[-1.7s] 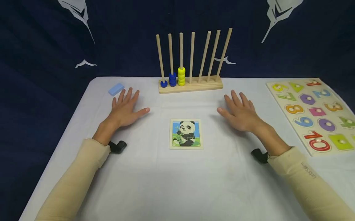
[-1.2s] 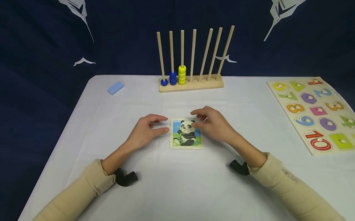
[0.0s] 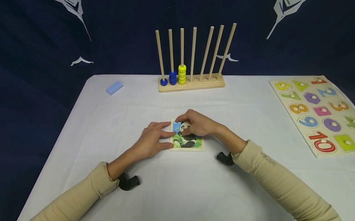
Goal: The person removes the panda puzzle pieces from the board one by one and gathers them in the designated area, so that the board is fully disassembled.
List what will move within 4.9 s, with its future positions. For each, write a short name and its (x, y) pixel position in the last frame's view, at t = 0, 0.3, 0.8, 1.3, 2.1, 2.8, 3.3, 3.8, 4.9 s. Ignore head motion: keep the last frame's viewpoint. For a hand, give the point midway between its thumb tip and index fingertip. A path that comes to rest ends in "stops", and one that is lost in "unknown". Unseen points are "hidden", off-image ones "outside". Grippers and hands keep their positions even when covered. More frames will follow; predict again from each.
right hand: (183, 128) (182, 127) (182, 130) (181, 127) (182, 126) (184, 126) (183, 125) (183, 124) (191, 126)

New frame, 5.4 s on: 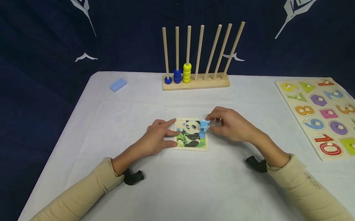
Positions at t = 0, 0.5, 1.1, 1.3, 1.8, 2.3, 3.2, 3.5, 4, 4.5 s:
blue sky corner puzzle piece: (205, 125) (218, 120) stops
right hand: (212, 125) (225, 121) (224, 119) (225, 118) (225, 118) (221, 117) (191, 128) (191, 129) (191, 130) (191, 127)

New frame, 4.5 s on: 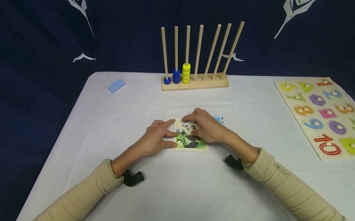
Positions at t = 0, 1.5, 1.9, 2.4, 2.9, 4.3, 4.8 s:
panda face puzzle piece: (189, 125) (193, 121) (201, 118) (207, 120) (218, 121) (231, 120) (231, 120)
right hand: (190, 127) (198, 122) (206, 119) (212, 122) (223, 123) (236, 122) (236, 121)

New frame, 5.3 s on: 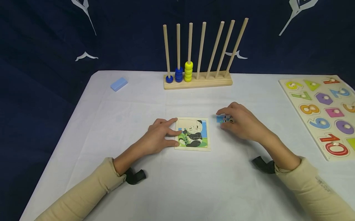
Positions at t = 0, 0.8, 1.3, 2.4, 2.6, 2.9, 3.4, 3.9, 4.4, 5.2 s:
panda ear and sky corner puzzle piece: (202, 125) (202, 126) (202, 127) (202, 125) (202, 125) (202, 124) (203, 124) (228, 121) (245, 123) (249, 123)
right hand: (223, 121) (204, 132) (204, 133) (205, 125) (206, 124) (207, 123) (209, 123) (232, 121) (250, 124) (254, 123)

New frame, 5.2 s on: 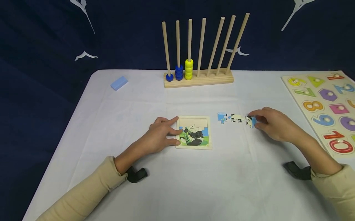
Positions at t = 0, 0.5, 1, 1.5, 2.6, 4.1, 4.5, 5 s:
bamboo leaves and sky edge puzzle piece: (185, 132) (185, 132) (185, 132) (185, 132) (184, 131) (184, 130) (184, 130) (193, 130)
right hand: (256, 121) (255, 120) (253, 120) (222, 126) (188, 133) (189, 132) (190, 131) (198, 131)

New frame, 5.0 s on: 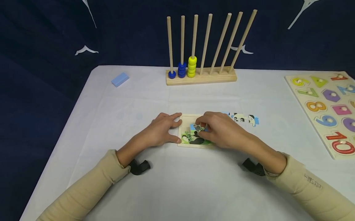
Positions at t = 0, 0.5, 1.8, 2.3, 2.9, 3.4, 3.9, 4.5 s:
bamboo leaves and sky edge puzzle piece: (196, 128) (219, 128) (227, 128) (226, 129) hidden hidden hidden hidden
right hand: (202, 130) (224, 132) (232, 130) (229, 130) (208, 132) (202, 137) (202, 137) (199, 132)

